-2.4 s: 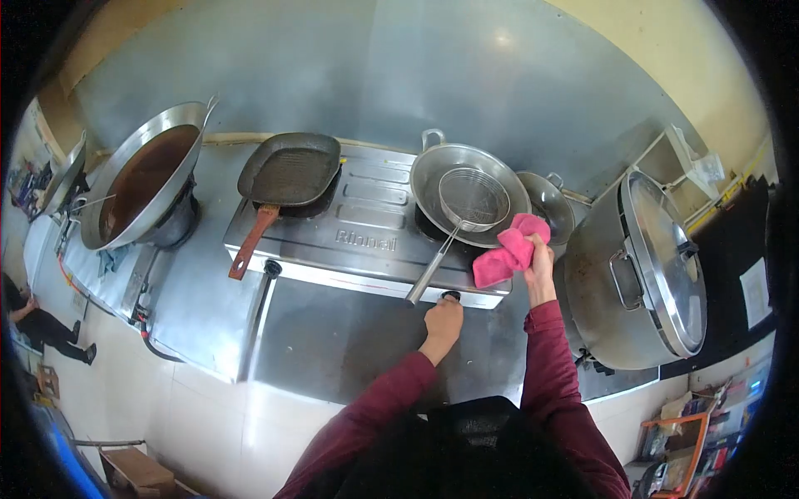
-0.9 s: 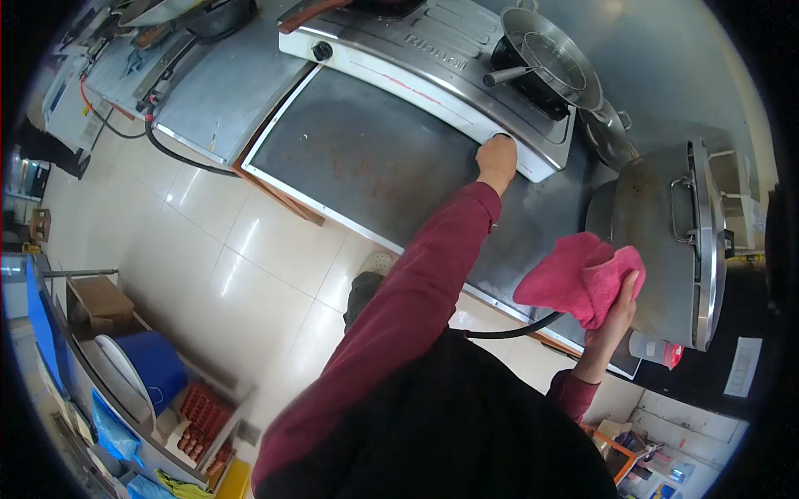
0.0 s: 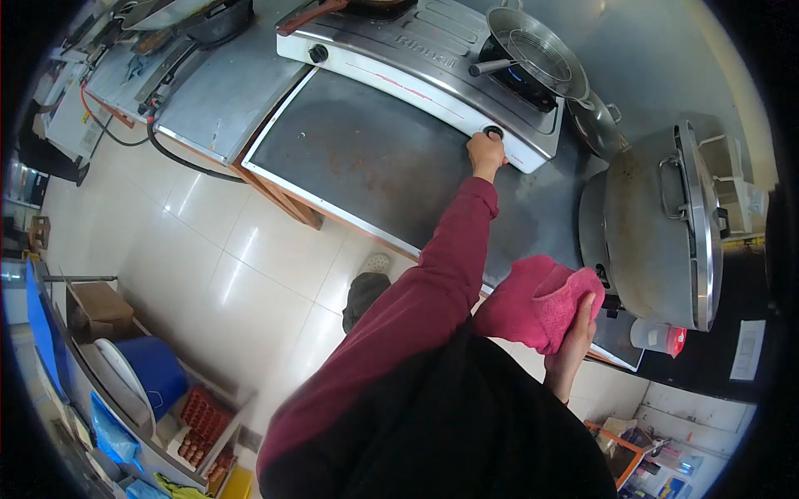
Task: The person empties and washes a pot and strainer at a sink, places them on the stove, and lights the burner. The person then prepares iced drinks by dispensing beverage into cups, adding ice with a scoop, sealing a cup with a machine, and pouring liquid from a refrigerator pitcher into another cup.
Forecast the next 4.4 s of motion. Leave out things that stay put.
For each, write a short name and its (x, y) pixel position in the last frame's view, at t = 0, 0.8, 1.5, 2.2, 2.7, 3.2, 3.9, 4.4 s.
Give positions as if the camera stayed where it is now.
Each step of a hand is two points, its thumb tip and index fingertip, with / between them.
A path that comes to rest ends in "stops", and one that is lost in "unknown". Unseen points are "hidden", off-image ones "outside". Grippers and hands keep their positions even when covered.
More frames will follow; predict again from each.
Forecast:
pink cloth: (539, 303) (541, 303) (542, 297) (475, 254) (484, 276) (432, 280) (435, 206) (435, 206)
left hand: (493, 131)/(497, 147) (496, 134)/(498, 152) (496, 135)/(495, 152) (483, 250)/(485, 229) (552, 333)/(548, 324) (427, 274)/(429, 265) (579, 317)/(605, 278) outside
right hand: (595, 295)/(573, 288) (598, 299)/(575, 283) (585, 289)/(569, 284) (525, 277)/(534, 258) (513, 313)/(512, 297) (528, 329)/(525, 317) (458, 432)/(484, 433) outside

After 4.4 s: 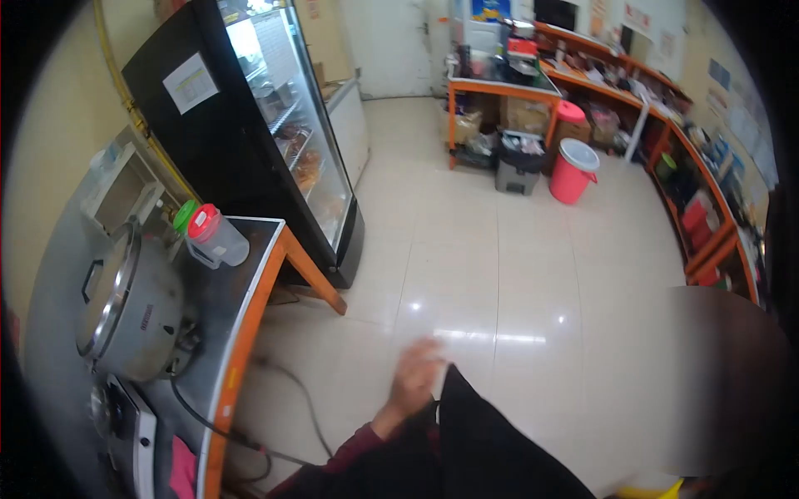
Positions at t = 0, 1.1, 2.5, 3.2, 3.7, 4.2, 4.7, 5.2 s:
clear plastic cup: hidden (539, 78) (539, 78) (546, 58) (547, 60) (552, 66) stops
clear plastic cup: hidden (525, 43) (525, 43) (524, 40) (524, 31) (501, 35) stops
left hand: (428, 368)/(434, 361) (611, 183)/(614, 187) (566, 84)/(564, 79) (549, 56)/(546, 57) (549, 56)/(544, 59) (553, 62)/(548, 64) stops
right hand: (532, 433)/(541, 436) (613, 198)/(611, 199) (563, 68)/(559, 66) (530, 40)/(521, 37) (530, 32)/(524, 28) (502, 35)/(503, 31) (499, 36)/(497, 33) (497, 36)/(495, 34)

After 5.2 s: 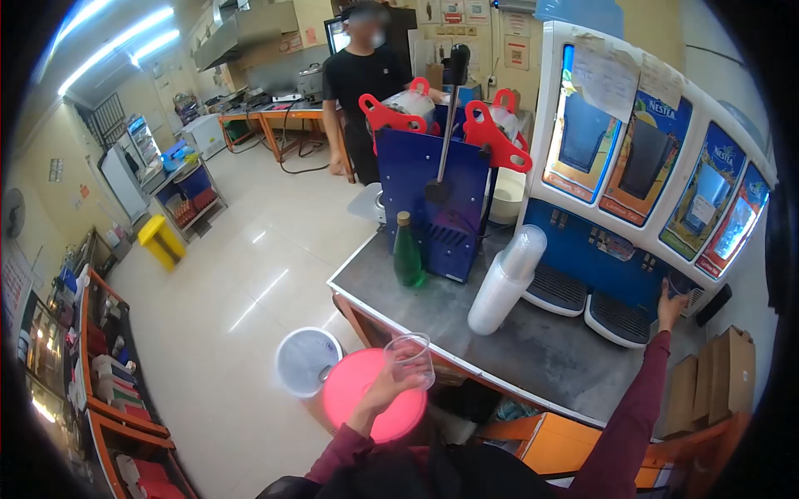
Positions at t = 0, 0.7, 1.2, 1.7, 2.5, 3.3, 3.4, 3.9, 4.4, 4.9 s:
clear plastic cup: (411, 362) (429, 363) (436, 367) (435, 369) (432, 371) (404, 379) (395, 387) (341, 302) (357, 277) (357, 277)
clear plastic cup: (679, 288) (678, 288) (678, 287) (678, 288) (678, 287) (668, 308) (654, 318) (389, 394) (269, 417) (200, 371)
left hand: (421, 380)/(413, 350) (440, 385)/(434, 351) (446, 389)/(440, 355) (443, 392)/(440, 356) (438, 394)/(435, 359) (411, 404)/(411, 370) (401, 410)/(403, 376) (351, 323)/(335, 294) (316, 330)/(317, 299) (199, 386)/(214, 366)
right hand: (665, 278)/(688, 285) (664, 280)/(688, 292) (664, 280)/(686, 288) (664, 279)/(687, 288) (664, 280)/(688, 288) (663, 309)/(679, 300) (650, 327)/(666, 305) (381, 425)/(414, 374) (257, 428)/(294, 413) (191, 381)/(214, 368)

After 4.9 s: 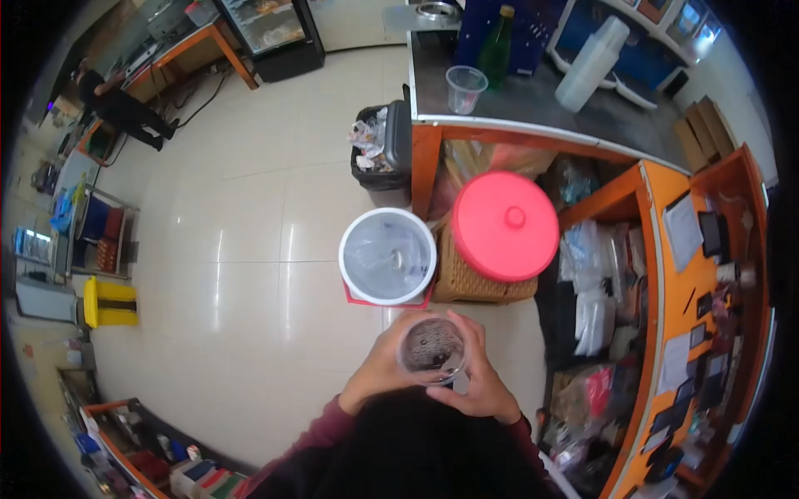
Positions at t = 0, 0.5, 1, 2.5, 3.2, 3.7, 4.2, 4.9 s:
clear plastic cup: (432, 349) (311, 305) (330, 300) (304, 292) (308, 281) (325, 267) (348, 253) (364, 253)
metal ice scoop: (397, 259) (395, 259) (420, 262) (406, 263) (406, 271) (395, 267) (414, 255) (386, 251)
left hand: (444, 374)/(437, 317) (329, 314)/(309, 280) (340, 305)/(326, 285) (319, 297)/(299, 279) (322, 288)/(303, 267) (336, 279)/(325, 252) (354, 268)/(350, 242) (370, 265)/(365, 242)
right hand: (436, 382)/(458, 313) (399, 263)/(400, 263) (406, 272)/(412, 268) (398, 266)/(398, 262) (400, 277)/(400, 274) (396, 270)/(395, 265) (413, 262)/(415, 260) (398, 255)/(404, 251)

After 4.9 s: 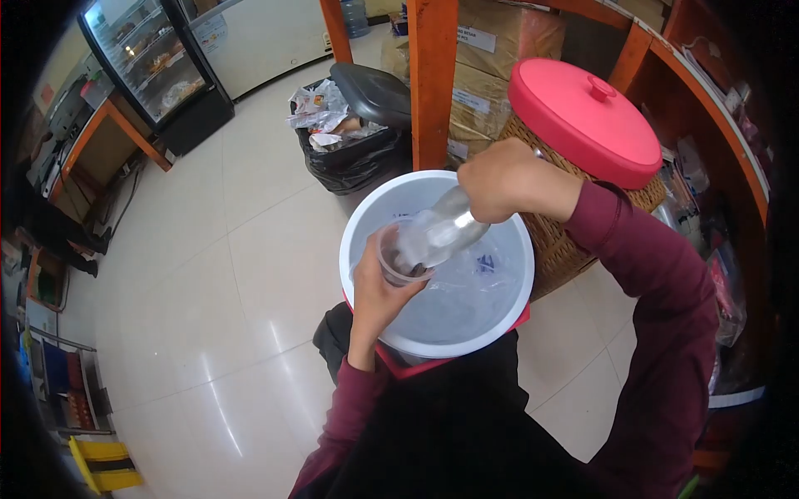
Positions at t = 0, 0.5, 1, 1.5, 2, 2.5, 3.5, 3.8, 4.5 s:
clear plastic cup: (404, 254) (360, 282) (326, 333) (312, 335) (333, 317) (362, 296) (425, 273) (421, 277) (425, 280)
metal ice scoop: (447, 228) (463, 240) (462, 250) (461, 260) (459, 270) (488, 235) (482, 243) (479, 238) (492, 234)
left hand: (429, 274)/(395, 228) (395, 298)/(343, 253) (363, 348)/(310, 309) (349, 347)/(298, 313) (374, 332)/(318, 292) (402, 319)/(349, 266) (453, 298)/(417, 243) (450, 299)/(413, 247) (454, 301)/(418, 253)
right hand: (495, 204)/(496, 196) (478, 230)/(475, 224) (441, 274)/(439, 269) (444, 283)/(444, 284) (472, 265)/(463, 265) (510, 234)/(508, 237) (525, 226)/(526, 224) (521, 216)/(518, 212) (523, 254)/(513, 219)

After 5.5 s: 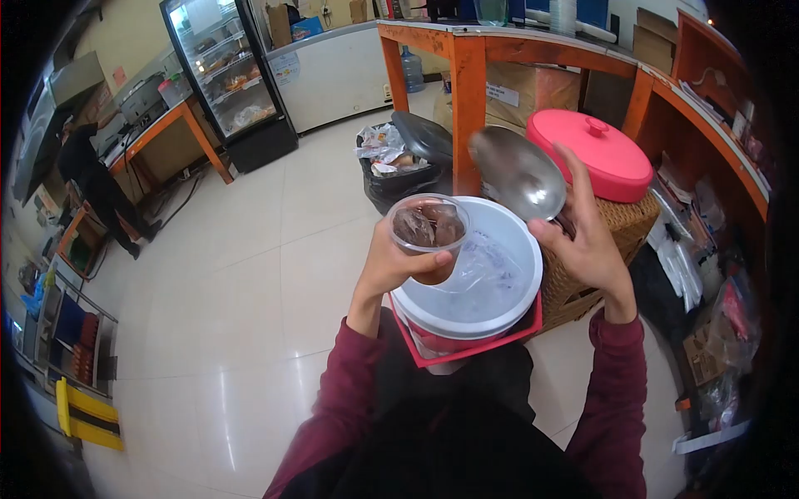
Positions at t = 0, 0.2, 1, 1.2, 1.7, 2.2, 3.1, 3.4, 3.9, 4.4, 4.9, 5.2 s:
clear plastic cup: (428, 236) (437, 266) (420, 223) (415, 216) (418, 207) (414, 253) (382, 257) (338, 198) (192, 24) outside outside outside
metal ice scoop: (521, 175) (441, 209) (418, 140) (416, 130) (412, 118) (478, 177) (501, 181) (538, 117) (575, 131) stops
left hand: (450, 258)/(436, 205) (454, 274)/(442, 218) (426, 219)/(436, 158) (422, 209)/(432, 143) (425, 201)/(440, 140) (438, 275)/(420, 221) (414, 272)/(379, 233) (382, 211)/(333, 180) outside/(201, 34) outside outside outside
right hand: (533, 220)/(538, 164) (489, 228)/(469, 166) (484, 145)/(451, 134) (477, 134)/(453, 125) (467, 116)/(461, 122) (525, 187)/(506, 154) (522, 210)/(522, 178) (539, 149)/(545, 138) (596, 160)/(595, 135) (438, 9)/outside outside outside

